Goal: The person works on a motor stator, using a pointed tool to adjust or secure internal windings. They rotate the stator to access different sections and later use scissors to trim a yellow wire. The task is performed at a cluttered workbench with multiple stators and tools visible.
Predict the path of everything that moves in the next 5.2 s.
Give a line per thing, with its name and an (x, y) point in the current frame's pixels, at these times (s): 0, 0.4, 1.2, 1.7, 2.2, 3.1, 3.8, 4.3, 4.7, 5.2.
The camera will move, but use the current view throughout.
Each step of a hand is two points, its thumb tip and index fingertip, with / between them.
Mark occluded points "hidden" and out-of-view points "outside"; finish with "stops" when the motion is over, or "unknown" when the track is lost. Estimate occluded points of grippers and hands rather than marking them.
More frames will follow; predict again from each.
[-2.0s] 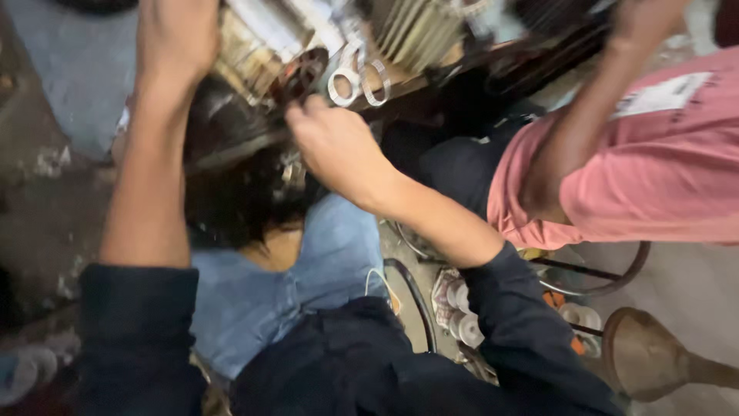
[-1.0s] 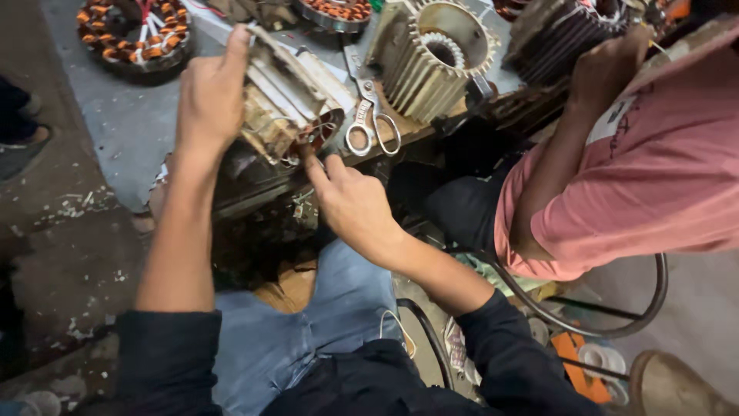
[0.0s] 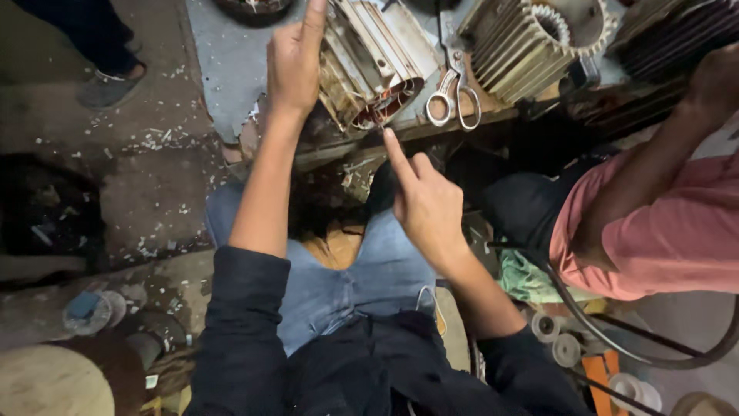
finned motor stator with orange windings: (369, 65) (368, 71) (363, 65) (366, 66) (357, 61) (363, 66) (367, 68) (368, 66) (368, 64) (355, 61)
left hand: (314, 7)/(307, 58) (304, 20)/(302, 71) (307, 13)/(329, 57) (304, 12)/(318, 50) (304, 9)/(329, 50) (306, 16)/(329, 53) (306, 12)/(334, 41) (307, 13)/(327, 30) (306, 15)/(331, 28) (301, 10)/(323, 18)
right hand: (407, 188)/(390, 133) (414, 172)/(393, 118) (395, 154)/(387, 121) (413, 187)/(396, 135) (426, 217)/(428, 187) (385, 181)/(383, 164) (341, 246)/(351, 250) (339, 229)/(349, 234) stops

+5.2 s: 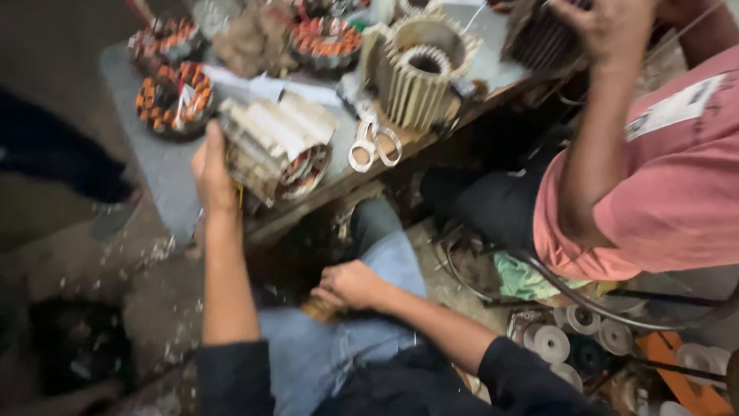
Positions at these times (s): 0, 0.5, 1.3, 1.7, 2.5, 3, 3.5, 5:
finned motor stator with orange windings: (275, 148) (268, 151) (277, 132) (289, 123) (249, 134) (247, 139) (248, 139) (198, 112)
left hand: (210, 128)/(237, 122) (203, 132)/(229, 133) (213, 122)/(236, 130) (226, 116)/(248, 122) (173, 102)/(215, 109) (170, 117)/(222, 137) (169, 113)/(219, 132) (260, 238)/(261, 233)
right hand: (316, 295)/(330, 293) (317, 274)/(327, 275) (337, 235)/(347, 241) (331, 230)/(341, 233) (245, 210)/(291, 151) (227, 208)/(270, 158) (226, 205)/(268, 164) (234, 160)/(168, 124)

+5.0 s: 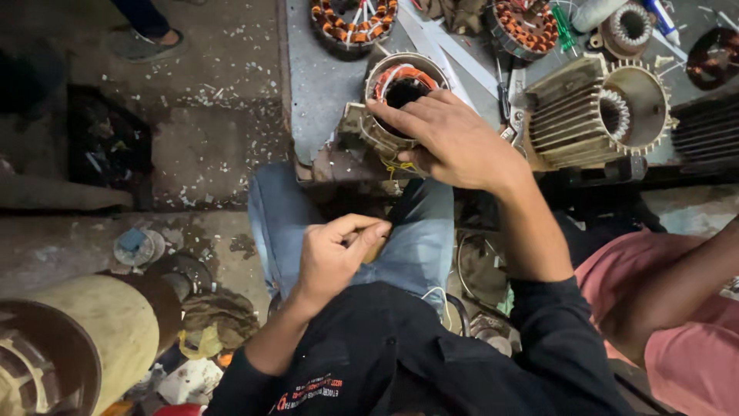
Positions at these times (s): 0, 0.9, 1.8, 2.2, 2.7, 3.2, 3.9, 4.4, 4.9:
finned motor stator with orange windings: (402, 104) (419, 100) stops
large metal scissors: (516, 120) (536, 121) (483, 211) (458, 222) (444, 204) (438, 202) stops
yellow lead wires: (398, 168) (422, 171) (420, 161) (432, 160) (427, 159) (436, 160) (441, 166) (433, 165) (431, 167)
left hand: (379, 229)/(379, 222) (401, 165)/(385, 149) (394, 162)/(393, 149) (421, 172)/(425, 164) (431, 189)/(437, 175) (430, 186)/(432, 180) (431, 192)/(433, 184) stops
right hand: (402, 159)/(368, 99) (499, 157)/(523, 125) (448, 240)/(476, 203) (426, 256)/(461, 207) (408, 245)/(456, 189) (416, 226)/(456, 194) (410, 232)/(457, 193) (418, 226)/(455, 193) (430, 225)/(459, 191)

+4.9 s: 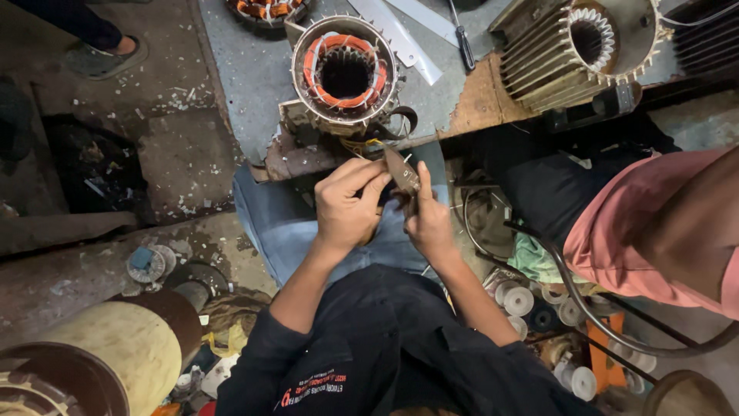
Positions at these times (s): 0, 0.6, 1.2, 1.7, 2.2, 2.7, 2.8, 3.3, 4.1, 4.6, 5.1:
large metal scissors: (406, 180) (454, 181) (424, 203) (399, 192) (387, 182) (384, 177) (386, 177) (406, 199) (449, 194) (420, 201) (409, 190)
yellow lead wires: (369, 146) (373, 148) (382, 156) (370, 159) (372, 166) (371, 160) (372, 158) (364, 159) (358, 149) (348, 151) (344, 150)
left hand: (386, 170)/(386, 161) (390, 180)/(384, 158) (361, 162)/(381, 143) (361, 161)/(365, 152) (353, 169)/(357, 158) (348, 172)/(355, 164) (349, 172)/(355, 162) (365, 172)/(361, 158) (399, 178)/(401, 160) (395, 179)/(393, 167) (383, 179)/(384, 166)
right hand: (407, 200)/(426, 159) (416, 202)/(445, 165) (395, 230)/(428, 181) (375, 225)/(407, 171) (368, 208)/(404, 161) (379, 201)/(398, 165) (381, 202)/(399, 164) (375, 228)/(415, 172) (415, 214)/(449, 180) (392, 243)/(423, 181) (382, 222)/(419, 172)

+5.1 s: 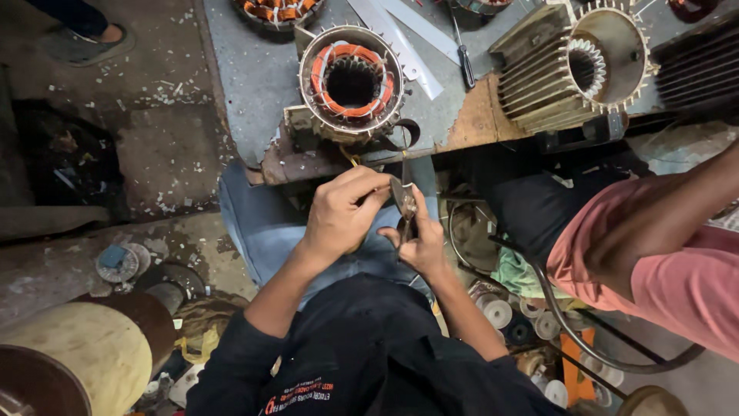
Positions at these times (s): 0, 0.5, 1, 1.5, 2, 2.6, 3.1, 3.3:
large metal scissors: (406, 201) (400, 197) (451, 195) (444, 202) (402, 216) (384, 192) stops
yellow lead wires: (351, 158) (351, 159) (361, 164) (358, 161) (372, 170) stops
left hand: (387, 189)/(389, 177) (382, 185)/(384, 173) (385, 189)/(381, 180) (352, 186)/(369, 165) (366, 172)/(366, 162) (357, 182)/(364, 170) stops
right hand: (378, 231)/(418, 185) (383, 220)/(414, 186) (411, 217)/(452, 180) (411, 223)/(445, 190) (378, 248)/(411, 199) (355, 226)/(398, 178) (369, 213)/(398, 181) (369, 211)/(398, 181)

